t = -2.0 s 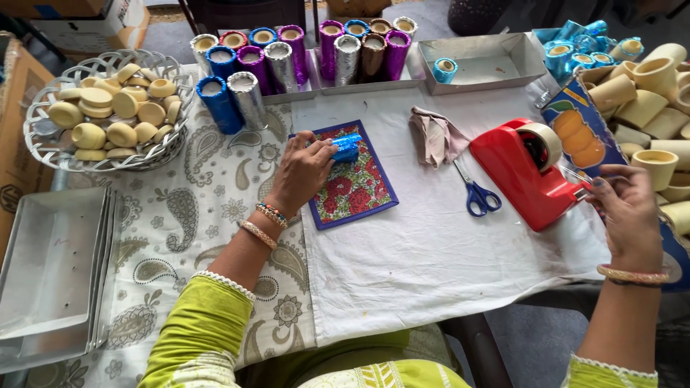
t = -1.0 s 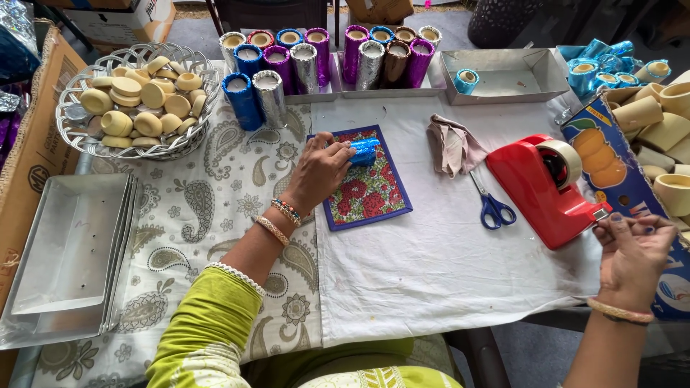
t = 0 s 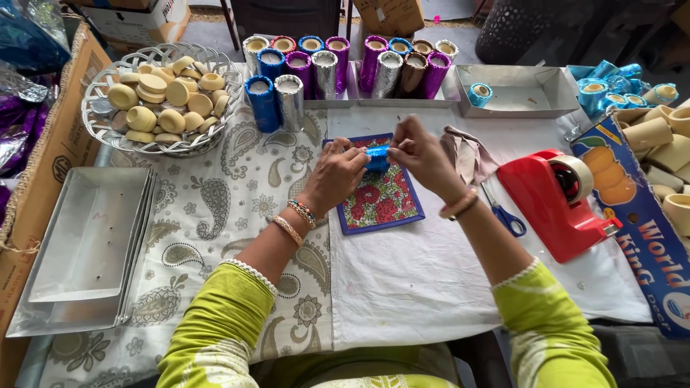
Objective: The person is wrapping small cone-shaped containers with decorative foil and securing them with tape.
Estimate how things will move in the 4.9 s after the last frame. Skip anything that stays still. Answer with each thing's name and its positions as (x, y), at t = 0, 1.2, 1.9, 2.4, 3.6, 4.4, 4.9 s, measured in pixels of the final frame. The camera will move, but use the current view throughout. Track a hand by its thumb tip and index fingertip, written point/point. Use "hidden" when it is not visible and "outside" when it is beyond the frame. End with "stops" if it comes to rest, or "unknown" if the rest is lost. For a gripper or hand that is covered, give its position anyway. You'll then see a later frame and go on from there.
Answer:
left hand: (365, 169)/(366, 159) (365, 169)/(366, 155) (365, 169)/(366, 153) (364, 170)/(366, 156) (364, 169)/(368, 155) (364, 174)/(365, 138) (377, 169)/(361, 136)
right hand: (387, 150)/(398, 136) (374, 165)/(383, 138) (397, 144)/(400, 129) (373, 149)/(382, 132) (387, 140)/(387, 134) (384, 174)/(384, 144) (385, 163)/(377, 135)

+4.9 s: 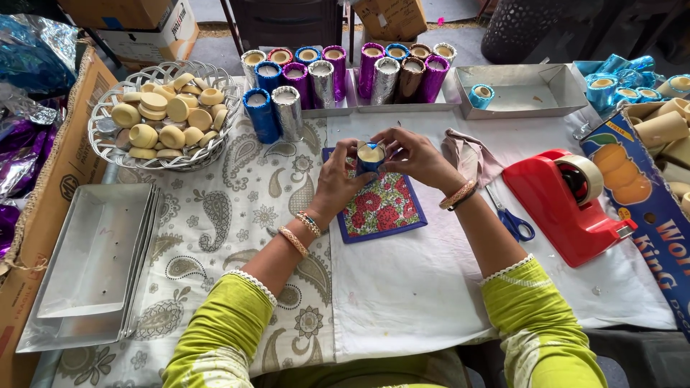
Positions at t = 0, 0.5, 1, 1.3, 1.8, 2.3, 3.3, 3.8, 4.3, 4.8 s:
left hand: (375, 175)/(357, 143) (368, 167)/(364, 156) (376, 173)/(366, 149) (373, 167)/(369, 147) (364, 159)/(358, 142) (356, 158)/(351, 136) (368, 161)/(365, 158) (363, 162)/(365, 160) (354, 164)/(360, 155) (369, 176)/(367, 164)
right hand: (382, 169)/(373, 142) (376, 170)/(377, 153) (375, 164)/(383, 155) (373, 161)/(378, 154) (372, 168)/(370, 150) (367, 169)/(369, 148) (376, 161)/(370, 153) (377, 163)/(376, 157) (385, 172)/(369, 164) (386, 167)/(375, 161)

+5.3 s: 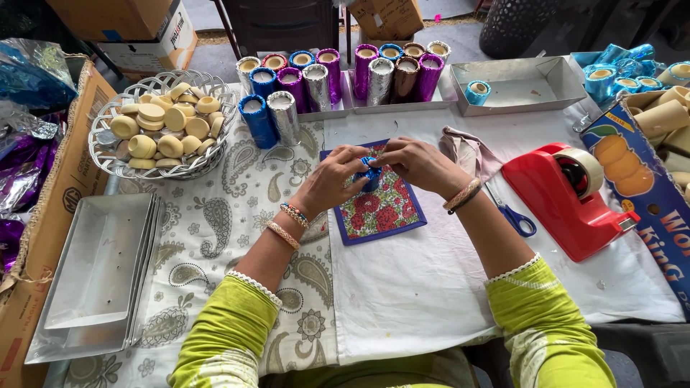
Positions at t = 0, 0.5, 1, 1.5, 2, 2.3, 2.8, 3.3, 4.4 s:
right hand: (386, 168)/(369, 164) (386, 174)/(370, 167) (451, 149)/(441, 138) (630, 199)/(635, 199) (609, 207)/(614, 207) (618, 212)/(616, 209) (641, 225)/(660, 220) (624, 235)/(647, 234) (407, 162)/(417, 147)

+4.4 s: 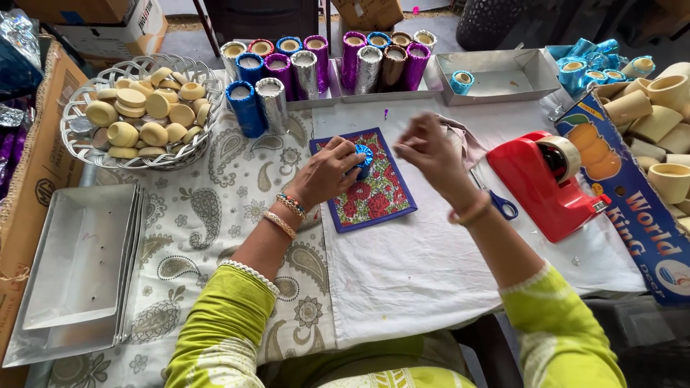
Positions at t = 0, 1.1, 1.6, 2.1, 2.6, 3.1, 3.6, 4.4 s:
small wooden container wrapped in blue foil: (362, 162) (359, 166) (361, 162) (362, 166) (361, 164) (361, 164) (362, 161) (354, 143)
left hand: (359, 170)/(364, 155) (359, 169)/(357, 148) (360, 170)/(356, 156) (359, 173)/(353, 161) (358, 173)/(355, 159) (359, 172)/(358, 158) (360, 169)/(356, 157) (353, 159)/(340, 124)
right hand: (397, 148)/(407, 132) (353, 150)/(356, 127) (369, 137)/(366, 136) (362, 148)/(367, 144) (363, 147)/(364, 144) (359, 152)/(364, 149) (361, 148)/(370, 133) (384, 122)/(368, 130)

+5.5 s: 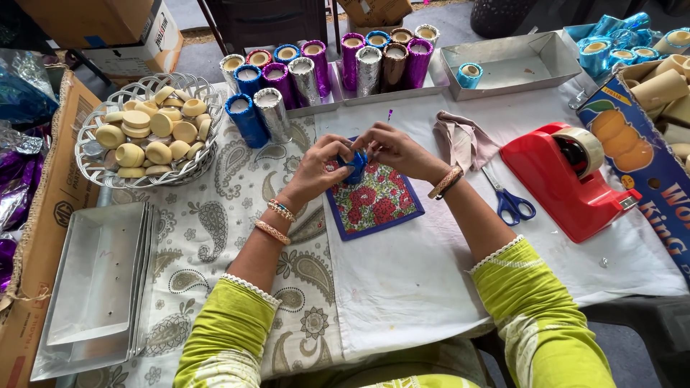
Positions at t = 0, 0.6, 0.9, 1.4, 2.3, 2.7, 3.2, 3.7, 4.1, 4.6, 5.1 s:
left hand: (351, 169)/(349, 159) (348, 169)/(353, 162) (356, 169)/(351, 162) (352, 168)/(350, 168) (350, 163)/(347, 163) (334, 155)/(334, 152) (346, 164)/(347, 162) (345, 174)/(340, 176) (349, 181)/(344, 173) (348, 155)/(347, 148) (345, 171)/(346, 161)
right hand: (367, 156)/(357, 146) (364, 173)/(362, 161) (364, 168)/(363, 160) (358, 167)/(361, 159) (361, 179)/(358, 169) stops

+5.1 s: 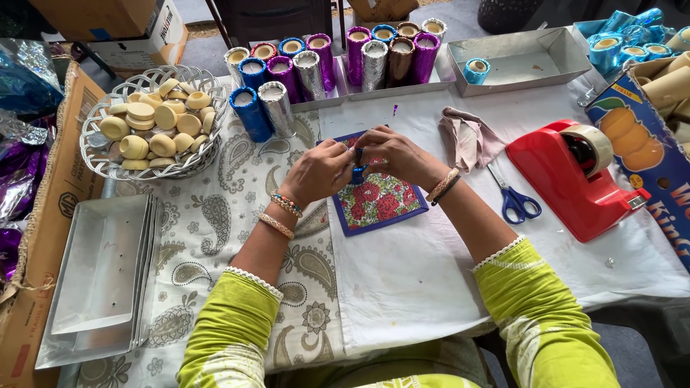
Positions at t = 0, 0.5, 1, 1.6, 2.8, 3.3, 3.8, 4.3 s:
left hand: (351, 166)/(352, 155) (341, 158)/(347, 150) (346, 151)/(348, 147) (353, 154)/(349, 151) (356, 173)/(352, 166) (358, 174)/(354, 165) (353, 173)/(349, 165) (358, 177)/(349, 175)

